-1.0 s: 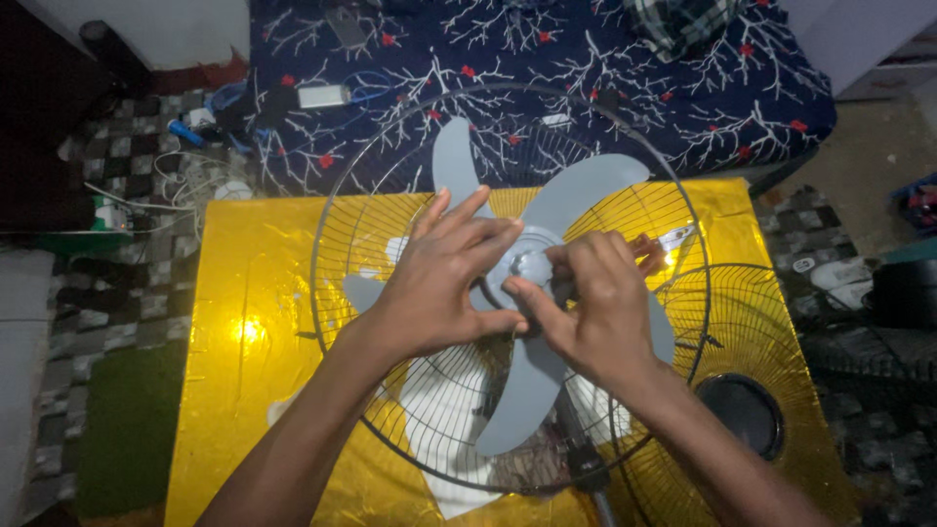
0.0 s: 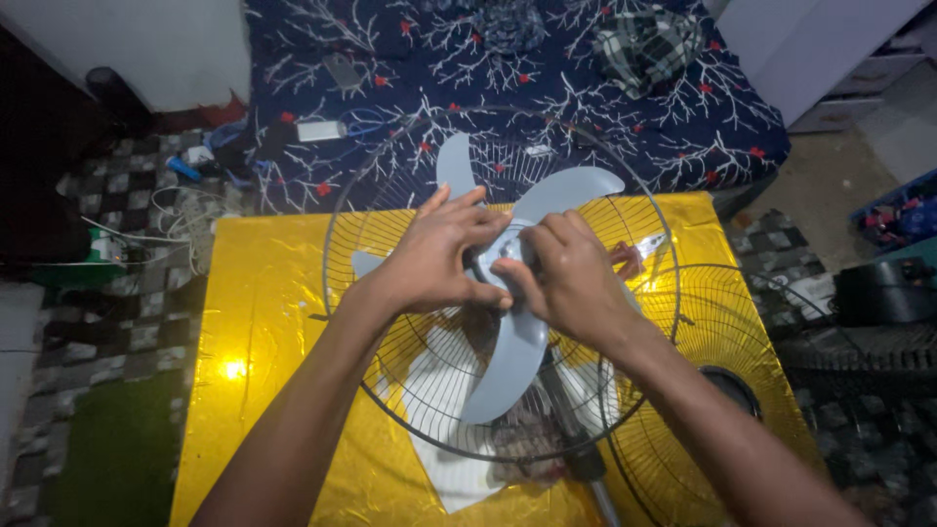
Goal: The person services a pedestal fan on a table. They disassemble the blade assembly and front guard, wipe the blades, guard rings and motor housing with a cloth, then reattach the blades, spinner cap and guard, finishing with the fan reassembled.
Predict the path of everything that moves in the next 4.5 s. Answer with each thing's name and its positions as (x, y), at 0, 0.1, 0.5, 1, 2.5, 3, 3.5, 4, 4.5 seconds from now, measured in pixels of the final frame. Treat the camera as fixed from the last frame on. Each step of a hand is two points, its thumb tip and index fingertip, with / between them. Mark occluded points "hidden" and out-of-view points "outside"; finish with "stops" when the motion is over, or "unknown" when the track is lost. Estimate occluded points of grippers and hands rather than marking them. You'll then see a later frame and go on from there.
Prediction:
pedestal fan body with rear wire guard: (505, 290) (501, 287) (491, 287) (494, 281) (500, 284) (485, 275) (467, 277) (476, 269) (482, 271)
grey five-blade fan propeller: (515, 261) (512, 257) (505, 243) (509, 228) (500, 228) (488, 230) (476, 236) (480, 235) (484, 234)
grey spinner cap: (520, 255) (514, 252) (510, 235) (512, 222) (501, 219) hidden hidden hidden hidden
black wire front guard with logo disc: (725, 400) (725, 400) (725, 400) (725, 400) outside (524, 210) (499, 208) (500, 207) (492, 203)
left hand: (504, 309)/(507, 221) (503, 305)/(505, 215) (372, 299)/(317, 273) (417, 359)/(440, 350) (413, 365)/(435, 352) (403, 356)/(431, 343) (376, 354)/(398, 334) (312, 300)/(305, 273) (307, 282)/(298, 248)
right hand: (502, 269)/(524, 247) (501, 266)/(518, 241) (509, 255)/(514, 224) (656, 282)/(670, 245) outside (545, 371)/(526, 361) (484, 431)/(462, 377) (648, 270)/(662, 246) (633, 253)/(650, 234)

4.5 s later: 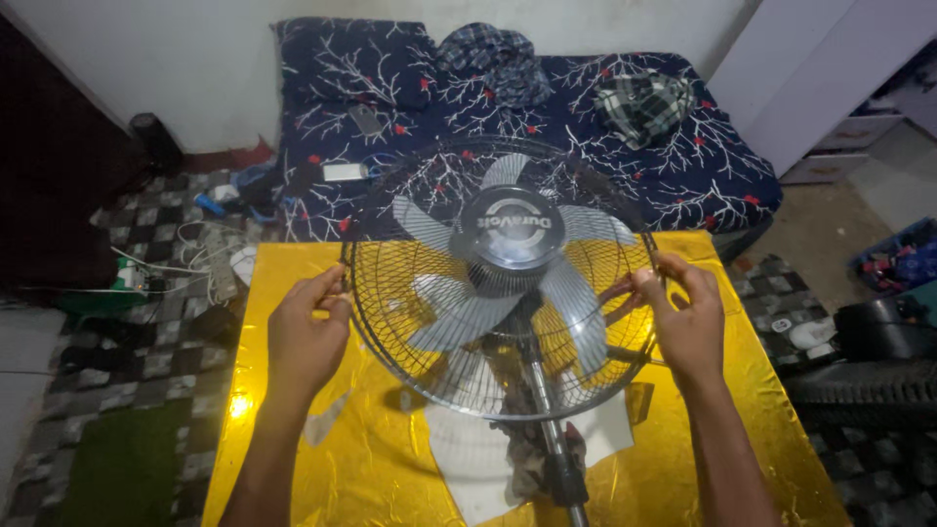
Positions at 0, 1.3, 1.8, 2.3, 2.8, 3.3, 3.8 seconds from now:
left hand: (344, 296)/(336, 265) (354, 271)/(346, 254) (353, 266)/(350, 244) (360, 254)/(355, 234) (395, 261)/(368, 254) (390, 252)/(388, 244) (421, 247)/(432, 196)
right hand: (643, 276)/(658, 260) (667, 293)/(667, 278) (680, 317)/(645, 296) (668, 336)/(650, 302) (667, 218)/(646, 207) (616, 208)/(616, 170) (607, 200)/(596, 159)

